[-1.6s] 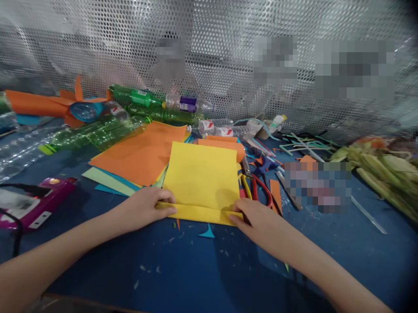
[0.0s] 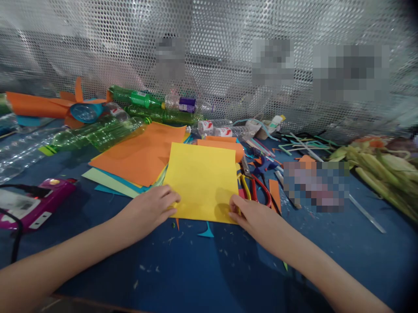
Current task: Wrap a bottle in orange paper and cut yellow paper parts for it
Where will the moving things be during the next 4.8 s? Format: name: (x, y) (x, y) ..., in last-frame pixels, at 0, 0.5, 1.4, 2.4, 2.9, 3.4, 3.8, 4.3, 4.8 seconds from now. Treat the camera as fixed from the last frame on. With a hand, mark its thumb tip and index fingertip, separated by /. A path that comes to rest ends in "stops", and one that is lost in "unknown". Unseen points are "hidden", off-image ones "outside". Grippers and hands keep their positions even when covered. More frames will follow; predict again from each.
yellow paper sheet: (201, 182) (201, 182) (199, 181) (201, 183) (200, 183) (201, 183) (203, 182) (201, 180) (204, 155)
left hand: (176, 208)/(179, 204) (176, 219)/(196, 220) (183, 231)/(196, 223) (173, 221)/(171, 229) unknown
right hand: (234, 212)/(234, 214) (234, 212)/(234, 214) (212, 230)/(202, 216) (235, 226)/(237, 238) (244, 225)/(250, 240) (243, 221)/(250, 232) (226, 224)/(221, 208) (226, 215)/(229, 214) (252, 183)/(250, 180)

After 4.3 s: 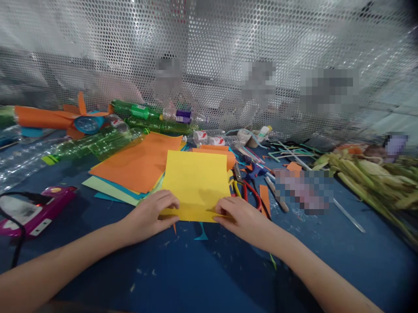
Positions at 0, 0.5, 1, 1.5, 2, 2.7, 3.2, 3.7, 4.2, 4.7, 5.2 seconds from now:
yellow paper sheet: (196, 185) (197, 163) (222, 152) (226, 155) (218, 158) (192, 158) (191, 159) (185, 143) (163, 133) (178, 151) (178, 151)
scissors with yellow and red handles: (239, 183) (239, 183) (239, 183) (239, 183) (239, 183) (239, 187) (241, 180) (252, 181) (237, 200) stops
left hand: (176, 214)/(176, 211) (173, 226)/(175, 230) (229, 193)/(227, 184) (211, 177)/(212, 185) (223, 182)/(225, 170) (209, 178)/(207, 166) (208, 178)/(207, 167) (197, 160)/(201, 155) (202, 155)/(202, 146) (211, 165)/(212, 156) (213, 166)/(213, 155)
right hand: (218, 218)/(221, 217) (240, 186)/(238, 184) (242, 181)/(241, 176) (248, 176)/(249, 165) (242, 181)/(242, 168) (240, 193)/(249, 192) (243, 185)/(248, 192) (254, 174)/(234, 186) (239, 200)/(219, 207) (232, 203)/(221, 203) (235, 203)/(220, 202)

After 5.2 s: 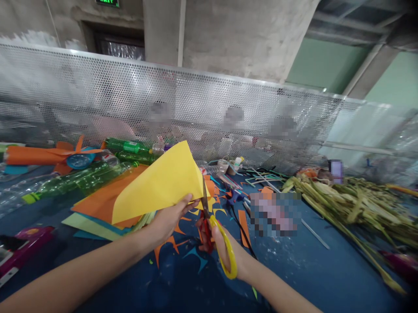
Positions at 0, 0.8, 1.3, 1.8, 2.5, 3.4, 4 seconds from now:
left hand: (191, 195)/(192, 185) (191, 195)/(192, 186) (191, 195)/(191, 184) (191, 195)/(192, 186) (192, 195)/(192, 187) (191, 195)/(192, 190) (194, 202)/(200, 204)
right hand: (208, 226)/(198, 228) (209, 226)/(201, 233) (211, 228)/(206, 240) (212, 227)/(206, 241) (210, 225)/(207, 240) (206, 222)/(207, 239) (212, 223)/(205, 242)

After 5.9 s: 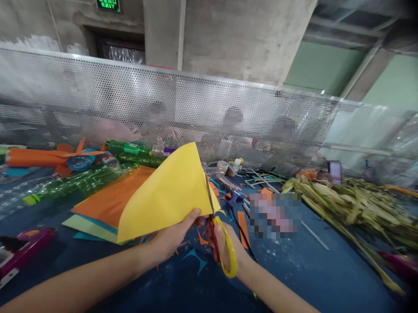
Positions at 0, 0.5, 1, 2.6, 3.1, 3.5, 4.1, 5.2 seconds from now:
yellow paper sheet: hidden (170, 193) (170, 193) hidden (178, 200) (177, 200) (177, 202) (183, 205)
scissors with yellow and red handles: (214, 218) (214, 217) (214, 216) hidden (219, 216) (220, 216) (219, 215) (222, 212)

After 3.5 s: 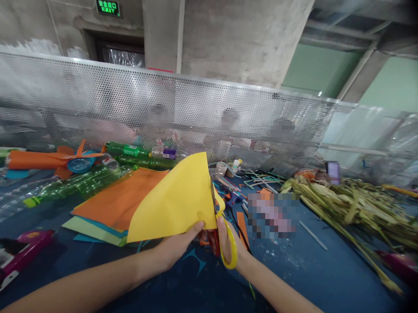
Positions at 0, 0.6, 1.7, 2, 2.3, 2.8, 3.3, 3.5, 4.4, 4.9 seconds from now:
yellow paper sheet: (177, 201) (176, 203) (183, 206) (194, 199) (195, 200) (193, 198) (179, 206) (170, 220) (170, 235) (171, 236)
left hand: (201, 221)/(206, 233) (201, 221)/(205, 232) (206, 228)/(207, 251) (219, 282)/(213, 290) (204, 167)/(201, 152) (211, 162)/(212, 160) (208, 156)/(209, 155) (206, 164)/(207, 163) (196, 179)/(200, 178) (196, 179)/(200, 177)
right hand: (216, 216)/(203, 234) (215, 216)/(201, 234) (221, 212)/(202, 226) (217, 211)/(209, 217) (215, 216)/(210, 223) (218, 221)/(211, 224) (219, 219)/(208, 218) (219, 218)/(209, 225) (208, 225)/(197, 227) (210, 228)/(199, 222)

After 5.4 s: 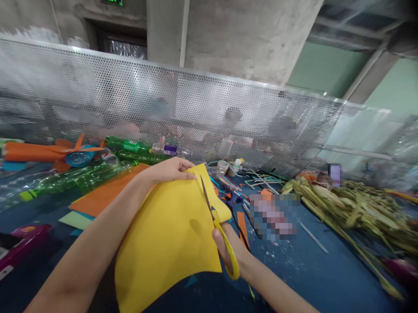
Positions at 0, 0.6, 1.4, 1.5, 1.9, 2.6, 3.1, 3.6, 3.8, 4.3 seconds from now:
yellow paper sheet: (170, 237) (170, 235) (167, 234) (166, 236) (172, 246) (171, 246) (169, 247) (167, 249) stops
left hand: (197, 178)/(202, 176) (196, 180)/(201, 177) (192, 179)/(199, 172) (190, 181)/(199, 172) (190, 191)/(204, 178) (190, 192)/(205, 177) (189, 192)/(205, 176) (189, 194)/(206, 178) (190, 195)/(209, 178) (190, 201)/(211, 180)

